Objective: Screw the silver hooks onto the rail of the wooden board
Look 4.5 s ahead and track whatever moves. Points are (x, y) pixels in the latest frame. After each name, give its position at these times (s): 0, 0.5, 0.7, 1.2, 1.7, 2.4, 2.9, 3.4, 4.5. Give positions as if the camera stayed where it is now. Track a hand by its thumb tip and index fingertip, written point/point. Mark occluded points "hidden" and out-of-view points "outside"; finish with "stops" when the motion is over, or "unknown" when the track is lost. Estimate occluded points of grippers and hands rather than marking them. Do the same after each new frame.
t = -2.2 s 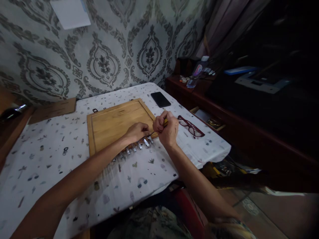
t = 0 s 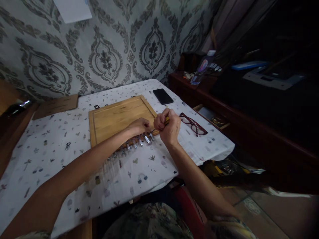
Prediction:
yellow-handled screwdriver: (160, 124) (161, 124) (160, 124) (160, 124) (160, 124) (159, 124) (156, 122) (156, 121) (150, 120)
left hand: (150, 131)/(146, 131) (145, 126)/(144, 129) (138, 133)/(142, 136) (147, 141)/(146, 134) (153, 141)/(146, 137) (153, 141)/(146, 138) stops
right hand: (170, 107)/(164, 122) (170, 106)/(165, 122) (170, 106)/(165, 122) (172, 106)/(165, 121) (170, 105)/(165, 121) (168, 106)/(166, 121) (164, 104)/(161, 119) (163, 104)/(160, 118) (152, 109)/(149, 114)

